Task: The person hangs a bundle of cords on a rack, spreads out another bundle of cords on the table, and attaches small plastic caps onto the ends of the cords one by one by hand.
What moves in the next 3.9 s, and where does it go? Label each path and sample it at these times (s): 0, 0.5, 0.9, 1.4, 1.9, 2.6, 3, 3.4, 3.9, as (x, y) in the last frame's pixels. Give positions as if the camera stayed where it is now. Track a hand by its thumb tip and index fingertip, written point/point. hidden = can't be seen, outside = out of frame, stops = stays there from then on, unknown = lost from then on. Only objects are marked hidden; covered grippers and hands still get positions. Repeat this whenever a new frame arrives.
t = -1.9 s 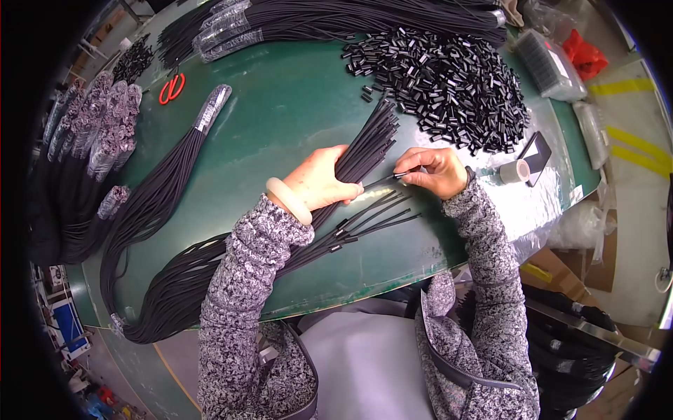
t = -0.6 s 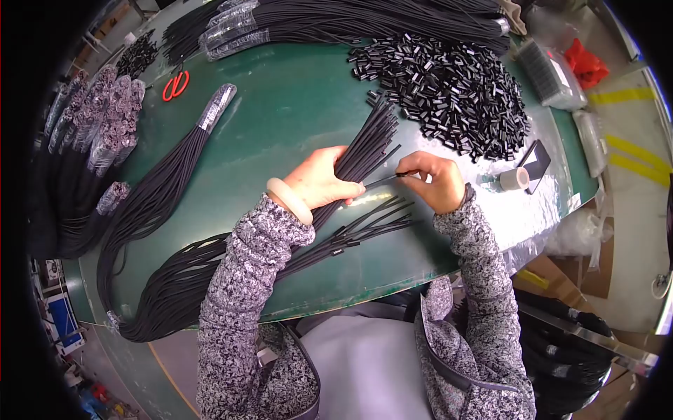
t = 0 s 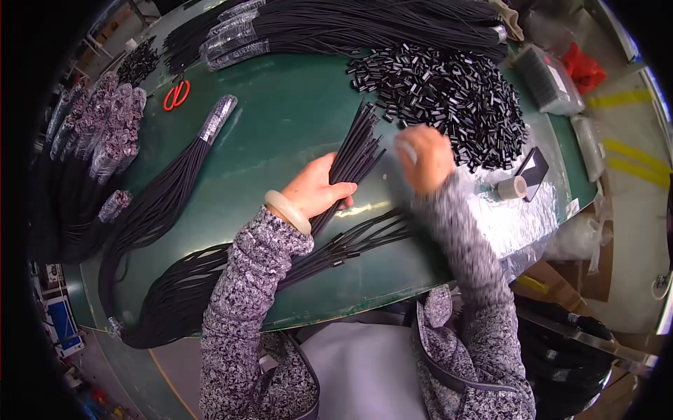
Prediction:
small black plastic cap: hidden (408, 161) (408, 170) (410, 177) (402, 190) hidden hidden hidden hidden
small black plastic cap: hidden hidden hidden hidden hidden hidden (413, 140) (396, 167) (390, 181)
right hand: (396, 151)/(395, 147) (409, 162)/(409, 155) (414, 169)/(411, 165) (412, 176)/(410, 172) (406, 189)/(404, 187) (367, 219)/(369, 218) (420, 146)/(414, 136) (403, 169)/(402, 160) (393, 181)/(392, 176)

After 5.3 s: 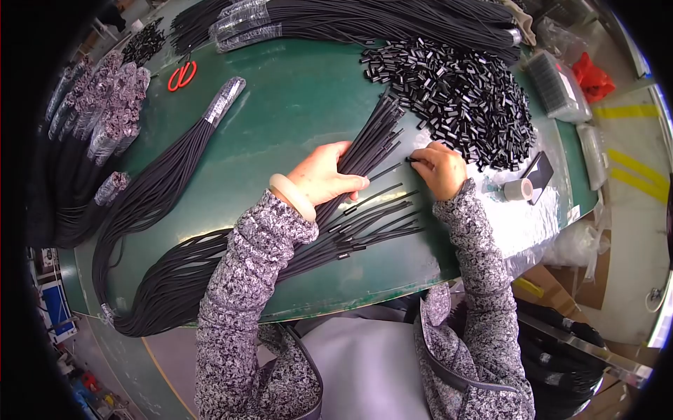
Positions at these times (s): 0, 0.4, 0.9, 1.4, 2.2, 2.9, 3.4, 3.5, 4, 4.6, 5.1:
bundle of black cords with fanned ends: (352, 166) (352, 167) (353, 167) (349, 162) (348, 164) (352, 168) (344, 160) (344, 160) (342, 156) (319, 137) (346, 199)
small black plastic cap: hidden hidden hidden hidden (409, 156) (406, 175) (352, 209) (352, 209) hidden hidden hidden
left hand: (361, 183)/(365, 166) (362, 185)/(366, 166) (363, 185)/(366, 166) (358, 179)/(362, 160) (357, 178)/(363, 160) (357, 182)/(362, 165) (351, 175)/(357, 155) (352, 175)/(357, 153) (350, 173)/(355, 153) (343, 153)/(343, 110) (339, 207)/(346, 182)
right hand: (418, 165)/(415, 157) (408, 167)/(404, 155) (413, 171)/(411, 163) (377, 191)/(374, 191) (415, 164)/(409, 156) (411, 176)/(405, 174) (386, 160)/(380, 155) (388, 122)/(384, 117) (389, 155)/(385, 141) (332, 270)/(319, 251) (381, 156)/(371, 140)

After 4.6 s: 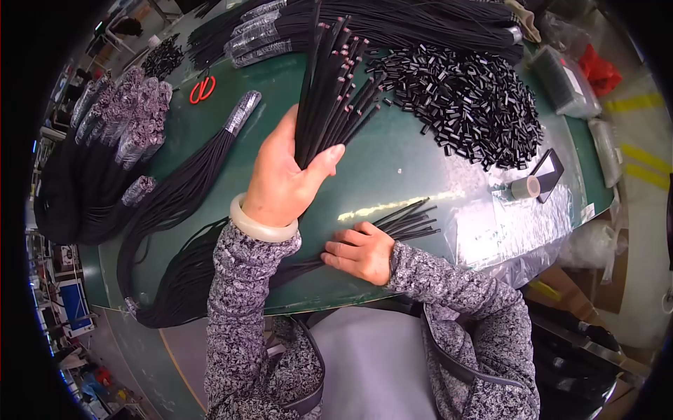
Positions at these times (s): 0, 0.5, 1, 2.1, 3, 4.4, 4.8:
bundle of black cords with fanned ends: (318, 142) (350, 198) (367, 178) (357, 172) (360, 169) (356, 168) (354, 164)
small black plastic cap: hidden hidden hidden hidden (436, 138) (366, 200) (366, 200)
left hand: (339, 155)/(338, 118) (345, 206)/(351, 183) (368, 202)/(375, 188) (366, 190)/(369, 172) (368, 183)/(371, 168) stops
right hand: (339, 265)/(327, 247) (379, 157)/(371, 143) (389, 162)/(379, 151) (424, 171)/(419, 164) (445, 140)/(441, 136) (422, 146)/(419, 139) (428, 138)/(426, 135)

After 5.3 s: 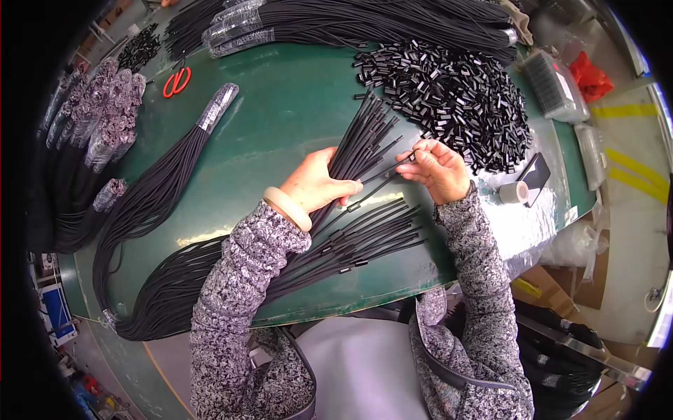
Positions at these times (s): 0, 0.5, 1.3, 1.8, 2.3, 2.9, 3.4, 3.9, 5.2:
small black plastic cap: hidden hidden (419, 159) (419, 172) (391, 185) hidden hidden hidden hidden
small black plastic cap: hidden hidden hidden hidden hidden (417, 143) (393, 175) hidden hidden
right hand: (419, 155)/(416, 150) (367, 209)/(370, 210) (426, 158)/(423, 153) (424, 173)/(424, 167) (396, 190)/(396, 186) (413, 148)/(411, 137) (398, 181)/(391, 174) (423, 138)/(421, 132) (409, 171)/(405, 164)

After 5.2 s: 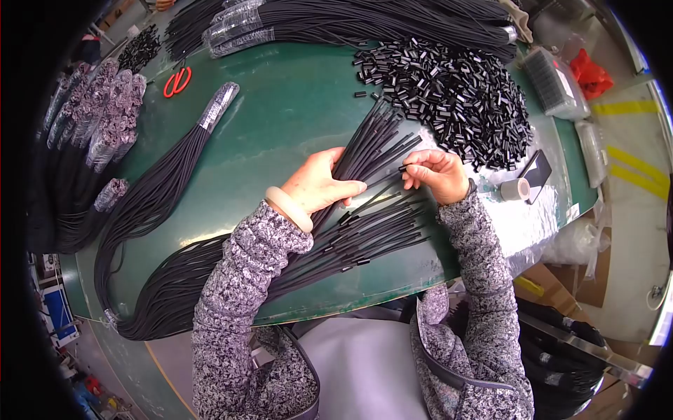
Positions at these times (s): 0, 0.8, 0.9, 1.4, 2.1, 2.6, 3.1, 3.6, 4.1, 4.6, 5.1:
bundle of black cords with fanned ends: (348, 172) (351, 168) (357, 173) (355, 163) (343, 152) (344, 158) (344, 159) (335, 153) (338, 153) (340, 156) (342, 159)
small black plastic cap: (360, 94) (360, 94) (358, 96) (376, 114) (400, 142) (420, 135) (416, 142) hidden hidden hidden hidden
small black plastic cap: hidden hidden hidden hidden hidden hidden hidden hidden (407, 136) (405, 149) (404, 164)
left hand: (358, 188)/(363, 166) (360, 182)/(363, 161) (363, 186)/(367, 165) (361, 176)/(366, 159) (357, 167)/(357, 149) (362, 173)/(359, 147) (360, 175)/(357, 150) (351, 163)/(351, 145) (353, 168)/(351, 152) (356, 172)/(353, 151) (356, 174)/(356, 155)
right hand: (410, 168)/(406, 161) (386, 116)/(385, 111) (369, 100)/(364, 94) (389, 129)/(382, 125) (400, 153)/(393, 139) (420, 143)/(417, 131) (418, 144)/(416, 144) (386, 149)/(386, 144) (409, 137)/(404, 125) (411, 149)/(408, 140) (404, 171)/(409, 169)

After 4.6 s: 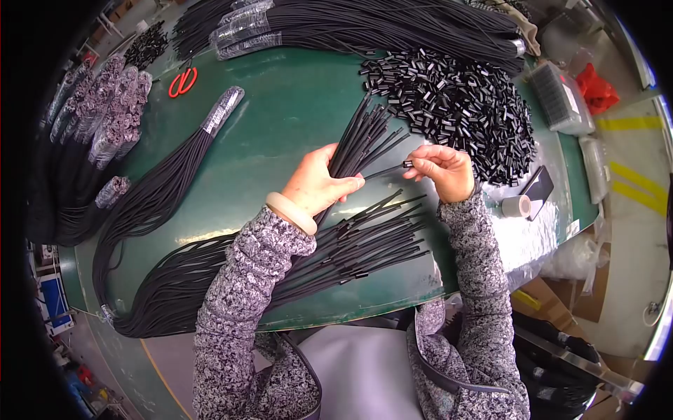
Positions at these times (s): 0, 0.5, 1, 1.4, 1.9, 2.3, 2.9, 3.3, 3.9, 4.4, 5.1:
bundle of black cords with fanned ends: (343, 169) (344, 172) (335, 161) (340, 164) (347, 171) (349, 175) (351, 177) (355, 181) stops
small black plastic cap: (408, 164) (407, 180) hidden hidden hidden hidden hidden hidden hidden hidden hidden
small black plastic cap: hidden hidden hidden hidden (424, 156) (427, 174) hidden hidden hidden hidden hidden
small black plastic cap: hidden hidden hidden hidden hidden hidden hidden (432, 139) (433, 166) (432, 182) hidden
left hand: (358, 185)/(356, 164) (358, 188)/(359, 168) (351, 171)/(350, 155) (354, 177)/(353, 153) (362, 186)/(361, 159) (362, 191)/(364, 166) (364, 191)/(366, 168) (365, 194)/(369, 173) (368, 202)/(370, 170) (366, 201)/(369, 177) (364, 199)/(370, 177)
right hand: (415, 164)/(412, 154) (406, 186)/(411, 184) (384, 159)/(380, 153) (403, 130)/(393, 119) (432, 153)/(429, 149) (431, 174)/(432, 169) (414, 179)/(413, 175) (441, 145)/(436, 137) (441, 169)/(439, 157) (435, 186)/(434, 175) (423, 172)/(421, 161)

